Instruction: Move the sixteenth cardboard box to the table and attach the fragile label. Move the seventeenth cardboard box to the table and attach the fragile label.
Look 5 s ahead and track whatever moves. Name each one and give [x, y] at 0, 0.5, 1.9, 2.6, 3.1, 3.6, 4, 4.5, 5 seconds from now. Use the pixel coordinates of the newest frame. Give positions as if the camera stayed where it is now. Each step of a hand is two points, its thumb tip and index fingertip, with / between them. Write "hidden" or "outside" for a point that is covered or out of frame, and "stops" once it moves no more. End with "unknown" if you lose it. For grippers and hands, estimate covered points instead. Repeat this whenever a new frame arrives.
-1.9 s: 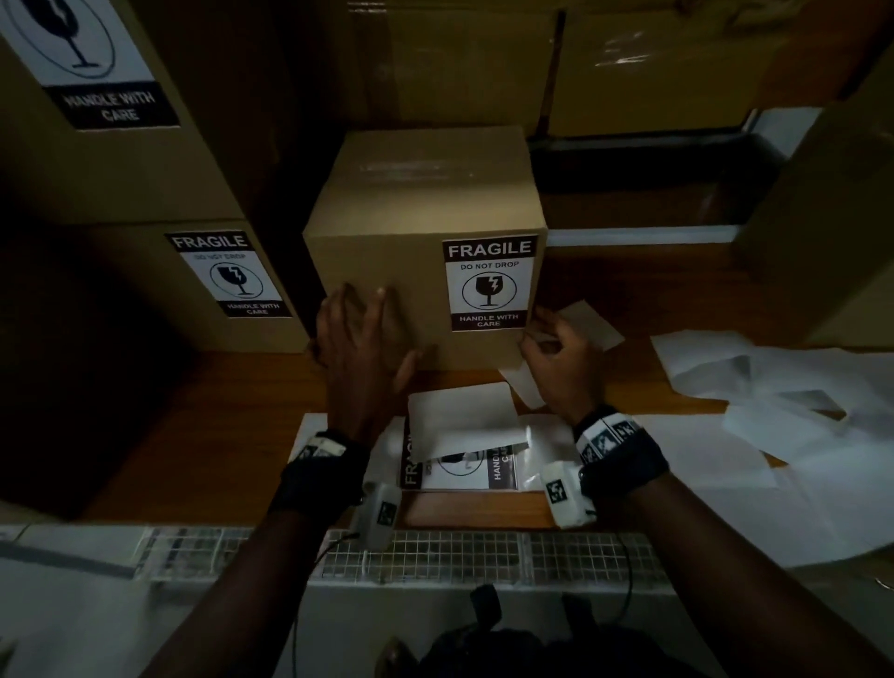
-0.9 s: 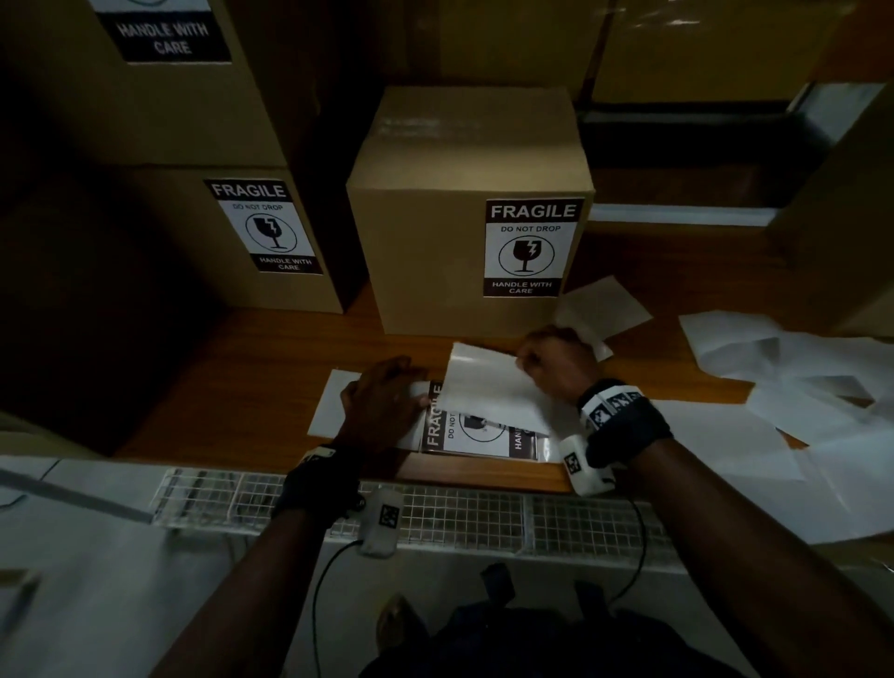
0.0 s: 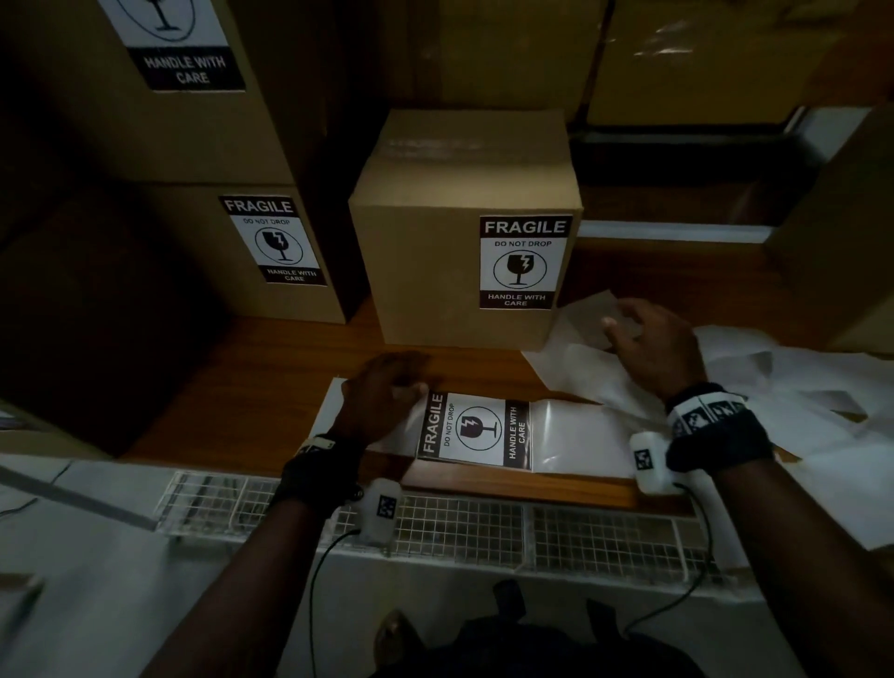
cardboard box with fragile label: [467, 235] [468, 236] [322, 327] [142, 366] [165, 352] [157, 345] [166, 351] stops
left hand: [428, 383]/[431, 359] [403, 273]/[359, 246] [157, 411]/[83, 306] outside [81, 436]/outside [56, 436]/[7, 396] [213, 533]/[215, 486] outside/[647, 615] outside
right hand: [605, 321]/[618, 308] [527, 287]/[550, 260] [386, 469]/[439, 379] [211, 462]/[249, 408] [226, 447]/[270, 392] [218, 438]/[258, 385] [314, 513]/[350, 467] outside/[823, 651] outside

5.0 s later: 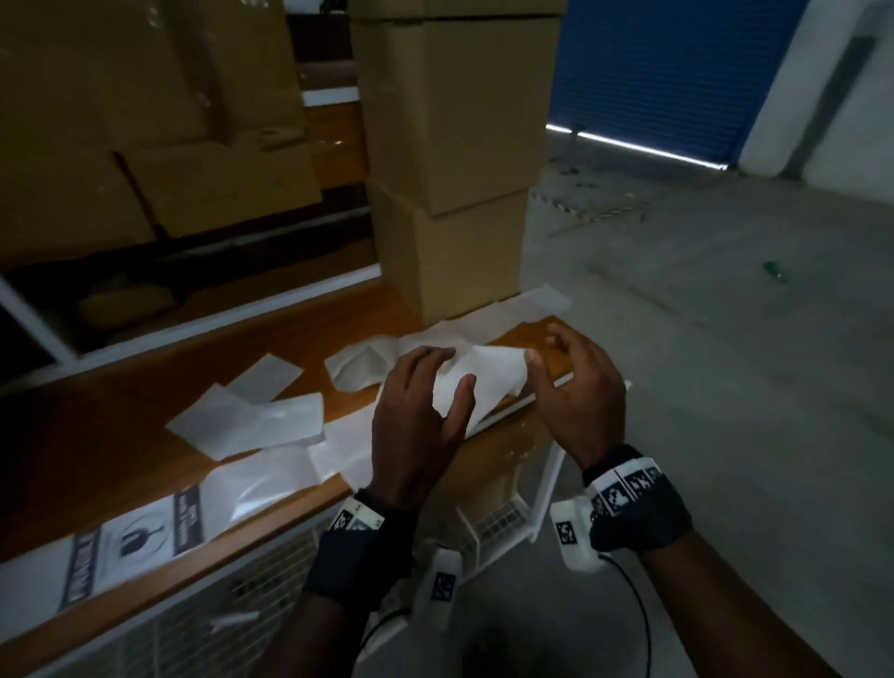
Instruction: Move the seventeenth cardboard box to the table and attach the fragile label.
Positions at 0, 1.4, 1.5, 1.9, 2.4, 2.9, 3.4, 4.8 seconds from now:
taped cardboard box: [455, 7] outside outside outside outside [168, 30] [37, 310] [98, 366]
left hand: [471, 380]/[453, 356] outside outside outside outside [6, 138]/outside outside [76, 574]/[74, 544]
right hand: [534, 352]/[546, 334] outside outside outside outside [325, 93]/[350, 41] [161, 367]/[190, 321] [136, 546]/[143, 514]

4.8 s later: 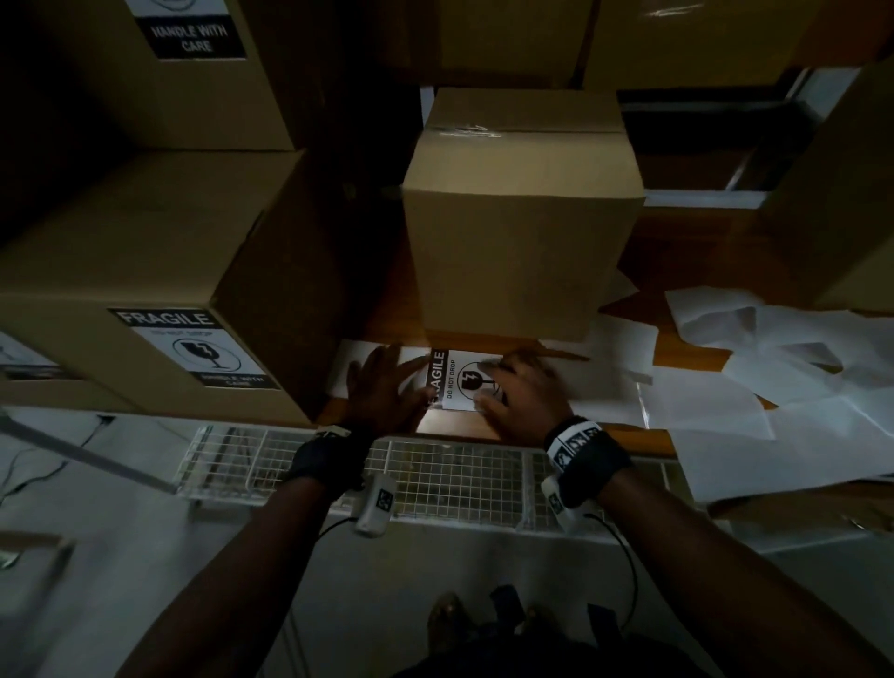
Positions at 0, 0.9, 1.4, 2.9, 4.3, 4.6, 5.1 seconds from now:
fragile label sticker: [471, 380] [505, 393] [526, 403] [577, 372] [577, 288] [594, 271] [578, 288]
left hand: [433, 387]/[425, 357] [472, 389]/[465, 360] [494, 393]/[477, 364] [493, 399]/[484, 372] [549, 238]/[541, 239] [549, 225]/[538, 226] [542, 251]/[541, 244]
right hand: [477, 391]/[480, 364] [496, 393]/[490, 372] [509, 380]/[493, 366] [586, 317]/[583, 302] [633, 235]/[637, 232] [627, 226]/[633, 225] [628, 233]/[633, 226]

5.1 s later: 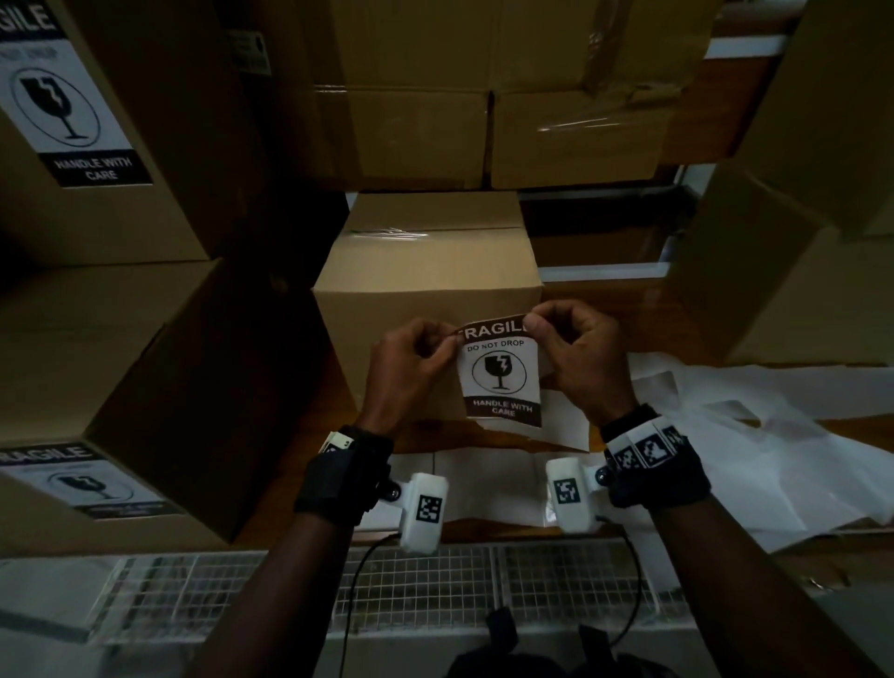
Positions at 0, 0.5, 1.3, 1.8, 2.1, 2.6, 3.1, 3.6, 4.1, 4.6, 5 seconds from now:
fragile label sticker: [499, 370] [484, 355] [486, 352] [486, 347] [486, 348] [487, 347] [487, 341] [489, 338] [486, 337] [487, 333] [490, 331]
left hand: [455, 339]/[454, 333] [441, 312]/[438, 308] [449, 310]/[445, 320] [452, 301]/[437, 305] [453, 304]/[444, 311] [452, 298]/[439, 302] [479, 297]/[444, 269] [460, 301]/[440, 272] [471, 361]/[428, 276] [450, 326]/[331, 296] [471, 340]/[345, 305]
right hand: [531, 319]/[534, 312] [522, 306]/[527, 307] [522, 303]/[528, 306] [517, 298]/[526, 303] [517, 299]/[526, 306] [518, 295]/[528, 298] [533, 289]/[532, 261] [501, 325]/[522, 272] [489, 326]/[514, 291] [509, 321]/[536, 284] [503, 333]/[512, 330]

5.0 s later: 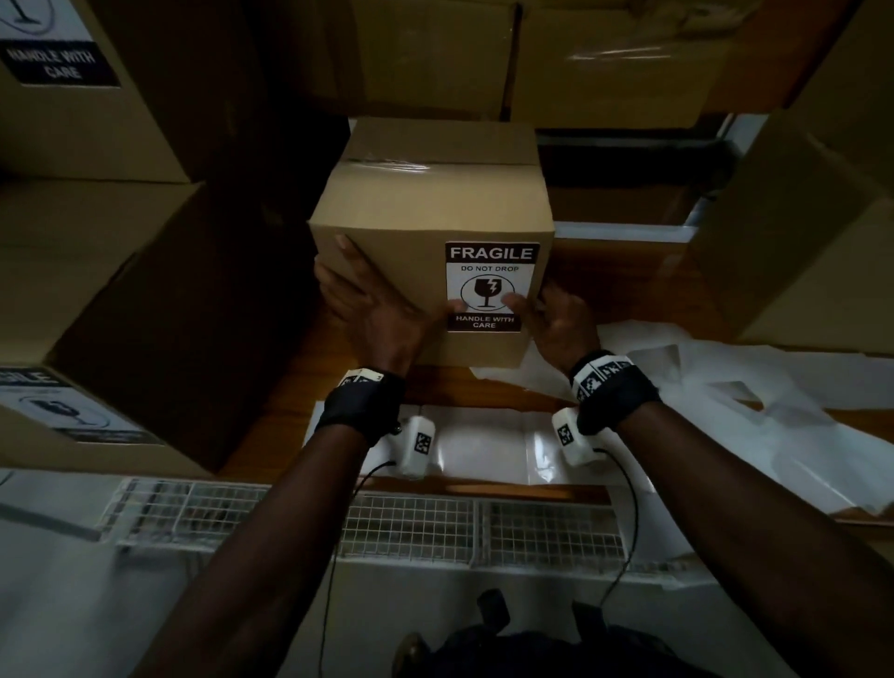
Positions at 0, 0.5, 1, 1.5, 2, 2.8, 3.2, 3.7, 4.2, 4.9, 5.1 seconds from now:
taped cardboard box: [434, 245] [435, 246] [434, 243] [434, 243] [437, 242] [431, 243] [437, 187] outside outside outside outside
fragile label sticker: [489, 287] [488, 288] [487, 286] [488, 284] [493, 284] [480, 279] [509, 205] outside hidden outside outside
left hand: [466, 294]/[335, 246] [470, 298]/[351, 252] [467, 316]/[356, 257] [455, 256]/[353, 252] [445, 230]/[336, 261] [379, 279]/[335, 236] [350, 221]/[280, 140] [155, 155]/outside outside outside outside
right hand: [502, 290]/[514, 287] [493, 301]/[522, 274] [492, 329]/[523, 285] [523, 264]/[522, 304] [507, 240]/[519, 294] [508, 291]/[512, 280] [539, 260]/[560, 209] [565, 184]/[643, 23] outside outside outside

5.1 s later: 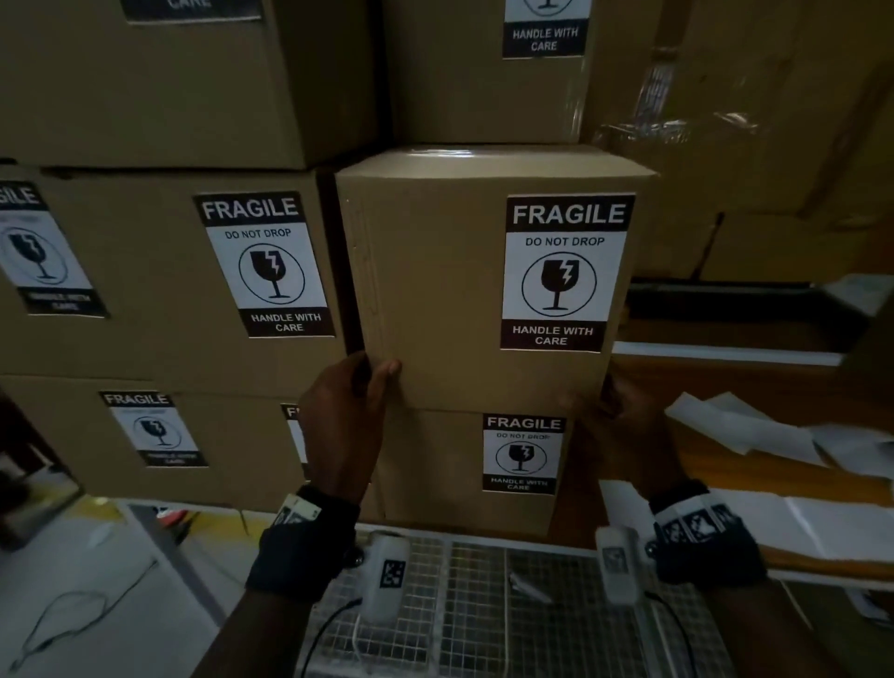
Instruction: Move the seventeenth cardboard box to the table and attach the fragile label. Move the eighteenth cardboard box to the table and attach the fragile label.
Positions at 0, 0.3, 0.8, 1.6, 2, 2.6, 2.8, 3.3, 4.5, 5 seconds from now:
taped cardboard box: [489, 282] [469, 282] [464, 283] [593, 302] stops
plain cardboard box: outside outside outside outside outside outside outside outside outside [710, 361]
left hand: [392, 360]/[383, 362] [377, 373]/[356, 363] [396, 393]/[367, 378] [871, 637]/[836, 605] outside outside outside outside outside/[846, 271] [713, 407]/[671, 381]
right hand: [566, 401]/[570, 368] [548, 402]/[558, 367] [568, 413]/[571, 374] outside outside outside outside outside outside [796, 411]/[803, 393]

